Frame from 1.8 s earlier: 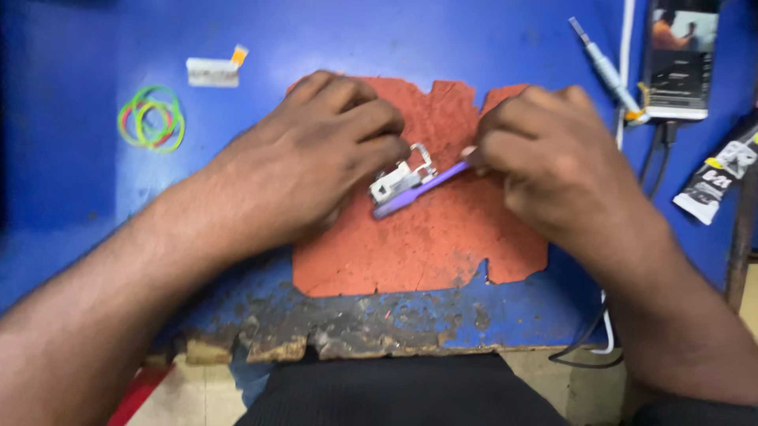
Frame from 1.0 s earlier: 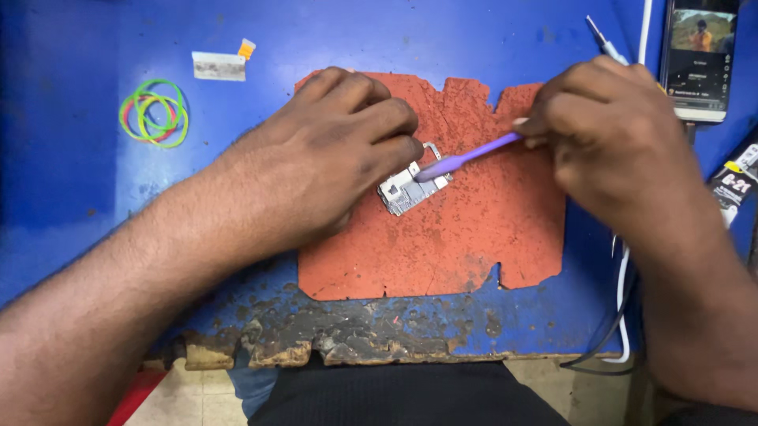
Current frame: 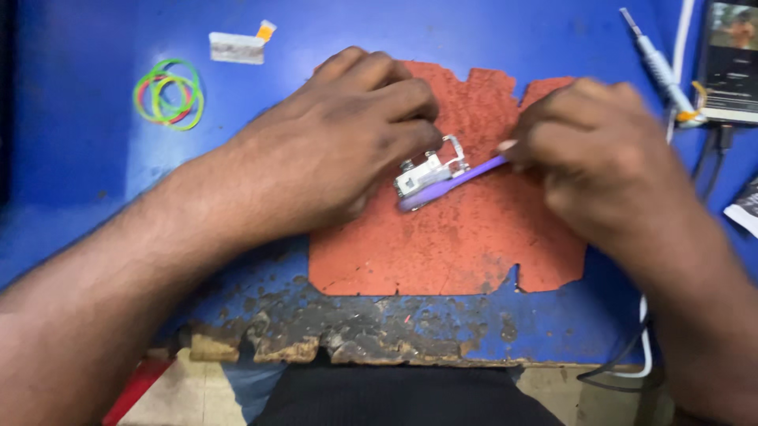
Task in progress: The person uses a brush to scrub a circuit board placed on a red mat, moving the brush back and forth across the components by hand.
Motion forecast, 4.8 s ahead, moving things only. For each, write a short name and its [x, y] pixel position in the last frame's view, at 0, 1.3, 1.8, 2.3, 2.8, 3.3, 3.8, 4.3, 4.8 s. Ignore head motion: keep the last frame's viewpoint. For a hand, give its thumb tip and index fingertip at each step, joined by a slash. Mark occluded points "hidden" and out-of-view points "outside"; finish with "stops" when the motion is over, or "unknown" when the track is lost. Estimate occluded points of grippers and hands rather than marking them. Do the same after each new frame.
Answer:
purple toothbrush: [480, 170] [479, 162] [471, 169] [508, 159] [478, 177] [509, 153] [496, 165] [471, 172] [507, 152]
left hand: [382, 167]/[427, 140] [390, 175]/[438, 139] [387, 177]/[430, 143] [385, 170]/[432, 146] [381, 174]/[433, 146] [384, 175]/[430, 146] [381, 171]/[429, 144] [383, 186]/[431, 145] [383, 176]/[430, 148]
right hand: [543, 156]/[535, 166] [537, 144]/[522, 148] [531, 159]/[520, 162] [545, 146]/[540, 148] [544, 159]/[540, 171] [548, 136]/[548, 149] [544, 144]/[543, 153] [539, 157]/[522, 165] [549, 142]/[538, 141]

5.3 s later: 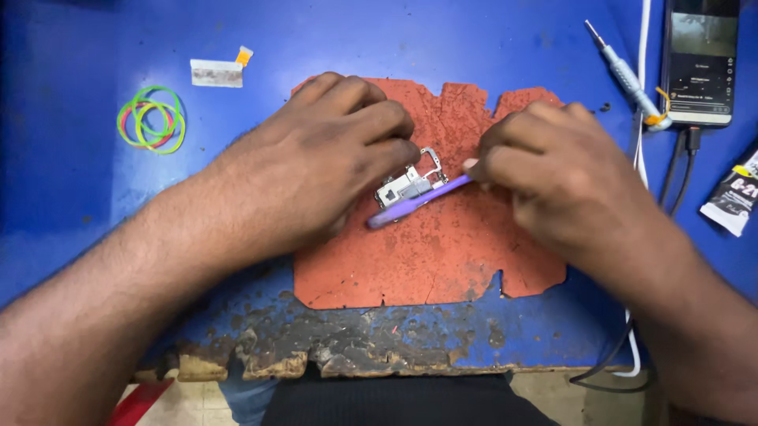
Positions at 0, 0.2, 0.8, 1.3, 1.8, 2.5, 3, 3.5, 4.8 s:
purple toothbrush: [445, 188] [477, 160] [484, 150] [479, 158] [442, 182] [467, 173] [463, 177] [477, 155] [447, 171]
left hand: [367, 193]/[412, 154] [364, 182]/[410, 153] [365, 180]/[410, 153] [370, 177]/[412, 151] [367, 196]/[410, 153] [360, 182]/[409, 153] [359, 183]/[408, 154] [365, 185]/[409, 155] [377, 175]/[410, 151]
right hand: [522, 168]/[504, 179] [524, 154]/[514, 161] [532, 144]/[520, 154] [526, 142]/[519, 147] [511, 166]/[490, 171] [516, 153]/[504, 156] [521, 168]/[509, 173] [513, 145]/[501, 146] [496, 164]/[479, 165]

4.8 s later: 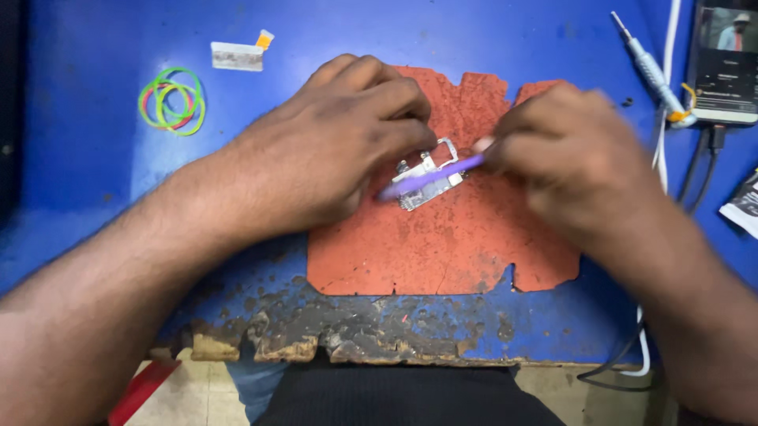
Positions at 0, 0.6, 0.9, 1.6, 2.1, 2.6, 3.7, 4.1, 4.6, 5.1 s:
purple toothbrush: [459, 167] [447, 177] [472, 171] [512, 156] [477, 156] [433, 97] [399, 172] [383, 154] [388, 148] [390, 154]
left hand: [391, 169]/[424, 146] [379, 184]/[416, 149] [375, 170]/[423, 147] [375, 172]/[422, 150] [441, 182]/[483, 94] [406, 111]/[428, 76] [375, 158]/[385, 149] [367, 135]/[373, 127] [366, 125]/[382, 117] [369, 127]/[389, 128]
right hand: [508, 160]/[492, 160] [504, 163]/[487, 161] [536, 154]/[522, 157] [549, 135]/[537, 137] [503, 163]/[490, 141] [543, 96]/[552, 69] [527, 119]/[518, 110] [521, 117]/[515, 110] [518, 131]/[490, 118] [499, 140]/[480, 116]

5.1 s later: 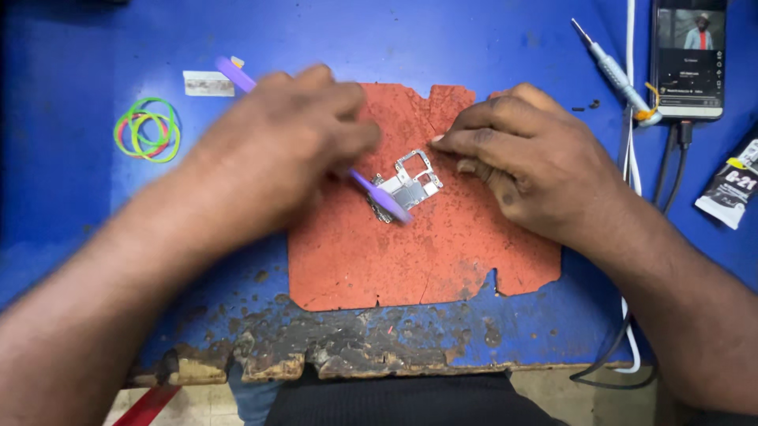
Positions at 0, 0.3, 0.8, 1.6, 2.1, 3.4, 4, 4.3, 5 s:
purple toothbrush: [359, 179] [351, 168] [345, 168] [354, 164] [362, 168] [380, 171] [382, 178] [373, 169] [375, 173]
left hand: [337, 154]/[356, 155] [327, 153]/[353, 140] [324, 149]/[346, 141] [338, 150]/[348, 146] [347, 157]/[351, 153] [365, 157]/[371, 154] [364, 158]/[378, 155] [356, 160]/[359, 158] [356, 154]/[368, 149]
right hand: [465, 160]/[442, 139] [471, 162]/[444, 146] [469, 163]/[446, 148] [474, 170]/[443, 150] stops

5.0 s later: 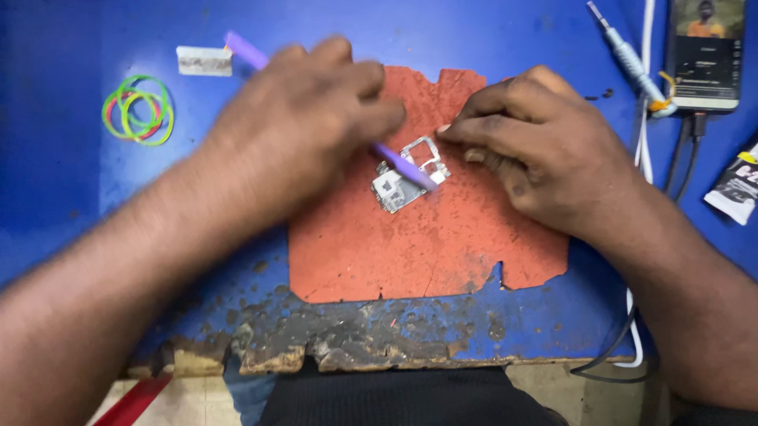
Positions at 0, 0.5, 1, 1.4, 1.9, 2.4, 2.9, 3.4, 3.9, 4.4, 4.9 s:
purple toothbrush: [385, 153] [384, 153] [386, 159] [390, 157] [390, 159] [381, 149] [374, 143] [367, 111] [392, 135] [394, 136] [391, 130]
left hand: [365, 131]/[378, 127] [349, 136]/[380, 129] [364, 137]/[382, 128] [370, 141]/[380, 136] [371, 142]/[377, 141] [357, 133]/[368, 125] [348, 124]/[367, 112] [346, 97]/[350, 91] [381, 115]/[395, 111] [384, 114]/[390, 110] [377, 113]/[381, 110]
right hand: [481, 150]/[452, 132] [484, 153]/[454, 134] [489, 149]/[457, 129] [482, 150]/[455, 132] [482, 151]/[452, 132] [480, 152]/[453, 132] [481, 148]/[453, 129] [480, 138]/[459, 118] [473, 140]/[449, 116] [487, 132]/[452, 113] [481, 138]/[454, 116]

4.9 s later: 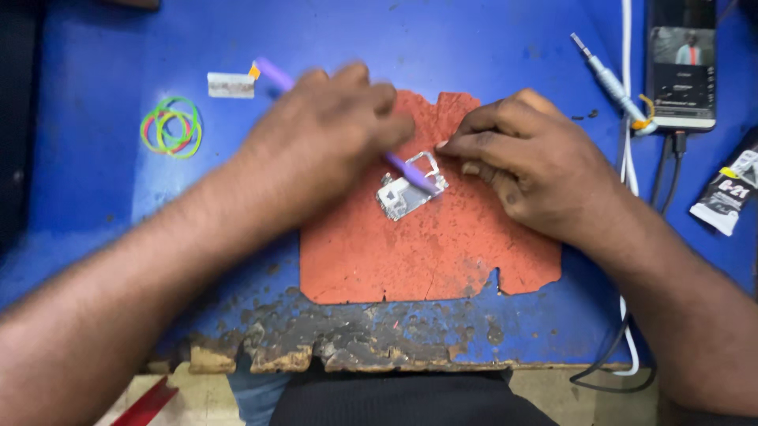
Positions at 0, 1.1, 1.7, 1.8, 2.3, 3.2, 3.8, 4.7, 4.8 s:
purple toothbrush: [394, 161] [374, 156] [396, 181] [387, 184] [392, 198] [368, 174] [371, 167] [389, 188] [372, 158]
left hand: [382, 146]/[385, 143] [353, 141]/[359, 141] [380, 163]/[387, 163] [374, 163]/[391, 160] [375, 174]/[388, 172] [351, 160]/[365, 155] [356, 147]/[367, 145] [379, 171]/[391, 165] [351, 148]/[361, 142]

